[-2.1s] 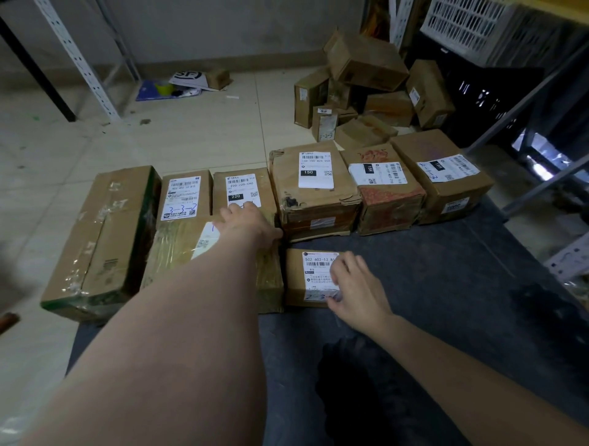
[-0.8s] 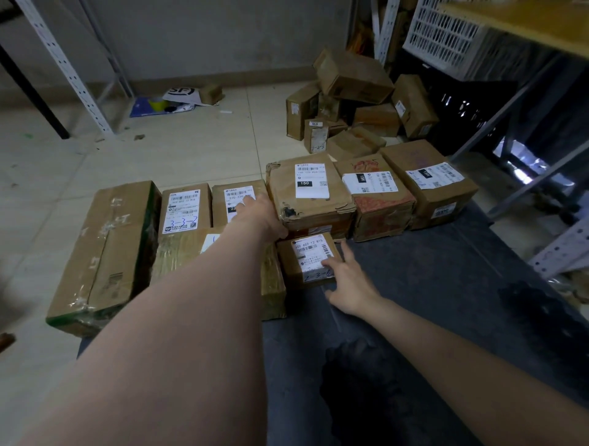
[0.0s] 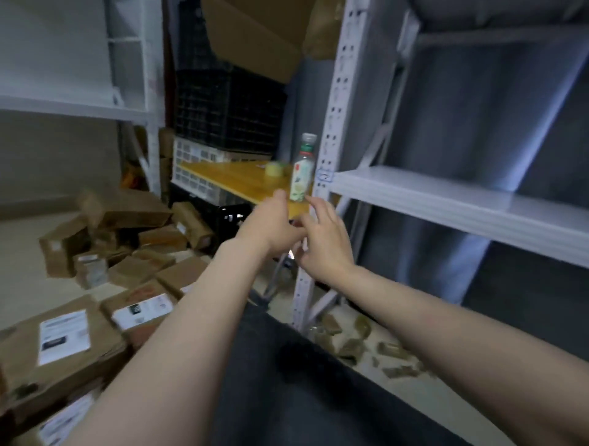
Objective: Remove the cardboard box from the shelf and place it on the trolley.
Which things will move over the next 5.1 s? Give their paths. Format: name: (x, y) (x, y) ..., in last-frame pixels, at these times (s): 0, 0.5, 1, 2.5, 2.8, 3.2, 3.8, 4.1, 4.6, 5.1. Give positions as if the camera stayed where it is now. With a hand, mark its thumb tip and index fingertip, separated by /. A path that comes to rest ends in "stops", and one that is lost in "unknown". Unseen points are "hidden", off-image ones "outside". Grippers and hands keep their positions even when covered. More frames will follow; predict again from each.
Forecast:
cardboard box marked 3-1-13: hidden outside outside (575, 165) (483, 146) (321, 207) (205, 368) (173, 398) (193, 388) (177, 403)
left hand: (305, 230)/(285, 202) (562, 180)/(511, 138) outside/(571, 184) (483, 258)/(455, 242) (411, 232)/(387, 236) (274, 242)/(279, 262) (64, 355)/(65, 369) (77, 364)/(85, 362) (79, 365)/(78, 371) (84, 364)/(85, 373)
right hand: (299, 246)/(298, 228) (520, 185)/(534, 162) outside (539, 186)/outside (435, 182)/(495, 178) (309, 241)/(346, 241) (226, 374)/(240, 387) (216, 371)/(225, 387) (242, 360)/(250, 376) (209, 402)/(216, 414)

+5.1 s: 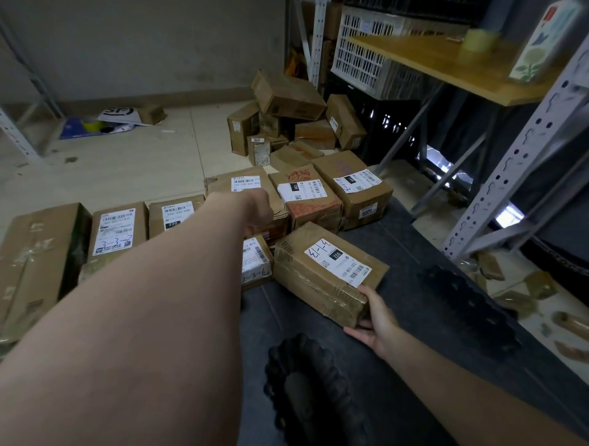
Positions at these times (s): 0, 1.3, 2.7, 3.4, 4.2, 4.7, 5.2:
cardboard box marked 3-2-11: hidden hidden hidden hidden hidden outside (434, 267)
right hand: (353, 285)/(355, 298) (319, 302)/(328, 307) unknown

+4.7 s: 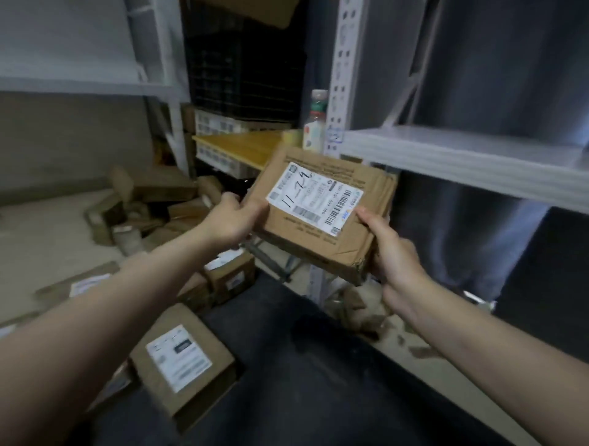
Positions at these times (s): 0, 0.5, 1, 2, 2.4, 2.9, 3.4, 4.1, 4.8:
cardboard box marked 3-2-11: (320, 210) (272, 326) (244, 332) (241, 317) (238, 312) stops
left hand: (266, 196)/(241, 202) (246, 296)/(230, 284) (202, 310)/(187, 310) (223, 314)/(208, 307) (250, 263)/(238, 268) (298, 86)/(284, 125) outside unknown
right hand: (355, 209)/(351, 223) (289, 313)/(292, 325) (265, 346)/(271, 348) (254, 340)/(258, 342) (265, 294)/(263, 296) (292, 118)/(272, 117) outside unknown

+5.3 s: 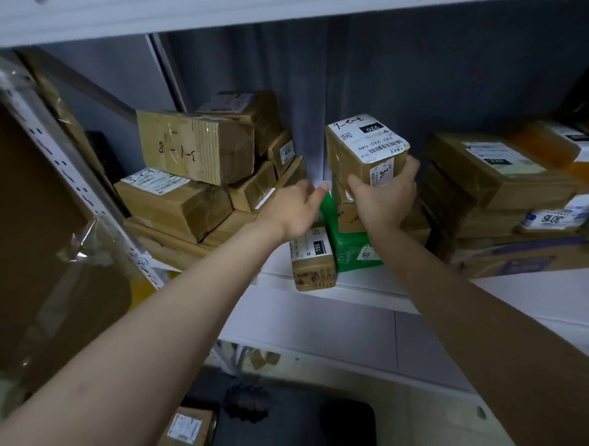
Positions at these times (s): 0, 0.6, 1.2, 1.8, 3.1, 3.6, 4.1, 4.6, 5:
small cardboard box marked 3-2-6: (366, 156) (250, 242) (105, 362) (67, 438) (197, 390) stops
left hand: (324, 181)/(315, 195) (208, 236)/(234, 269) (72, 367)/(106, 371) (51, 435)/outside (176, 425)/(181, 435) (164, 429)/(171, 437) (156, 411)/(162, 419) (163, 348)/(172, 351) (182, 275)/(186, 295)
right hand: (350, 175)/(394, 157) (238, 276)/(285, 243) (90, 416)/(141, 361) outside/(87, 422) (201, 402)/(203, 400) (200, 409)/(197, 404) (180, 407)/(180, 405) (167, 350)/(158, 354) (181, 284)/(165, 279)

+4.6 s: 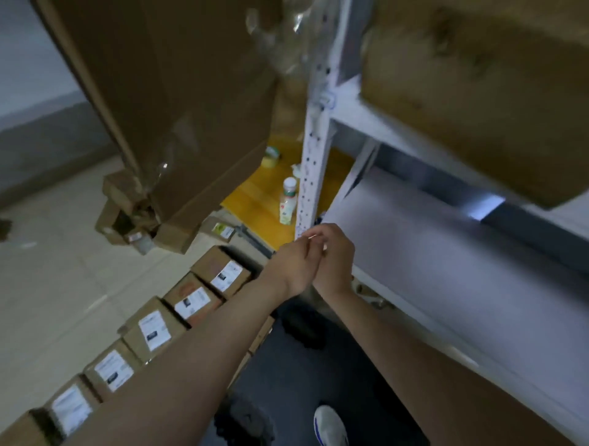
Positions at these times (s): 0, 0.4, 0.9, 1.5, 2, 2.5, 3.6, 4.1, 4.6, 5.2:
taped cardboard box marked 3-1-8: outside outside outside outside hidden (348, 27) (116, 432) (185, 421) (200, 407) (206, 397)
left hand: (319, 235)/(319, 244) (541, 102)/(504, 153) unknown
right hand: (314, 240)/(305, 239) (500, 127)/(490, 97) unknown

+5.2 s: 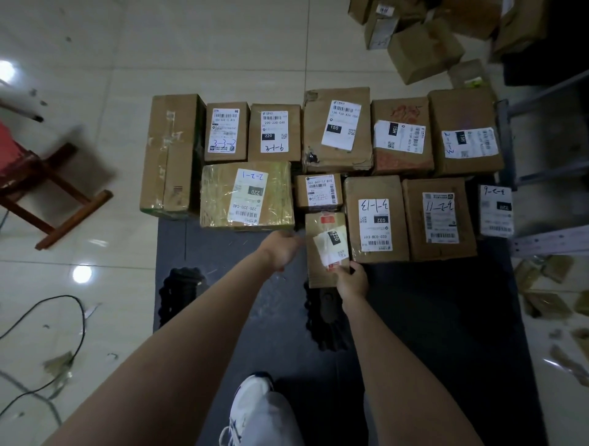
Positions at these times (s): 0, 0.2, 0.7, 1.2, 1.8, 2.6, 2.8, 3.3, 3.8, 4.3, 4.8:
taped cardboard box marked 3-1-8: (328, 248) (329, 248) (336, 263) stops
left hand: (300, 237)/(299, 239) (306, 237)/(306, 242) (389, 207)/(388, 222) unknown
right hand: (339, 265)/(345, 263) (346, 264)/(353, 259) (406, 248)/(401, 233) unknown

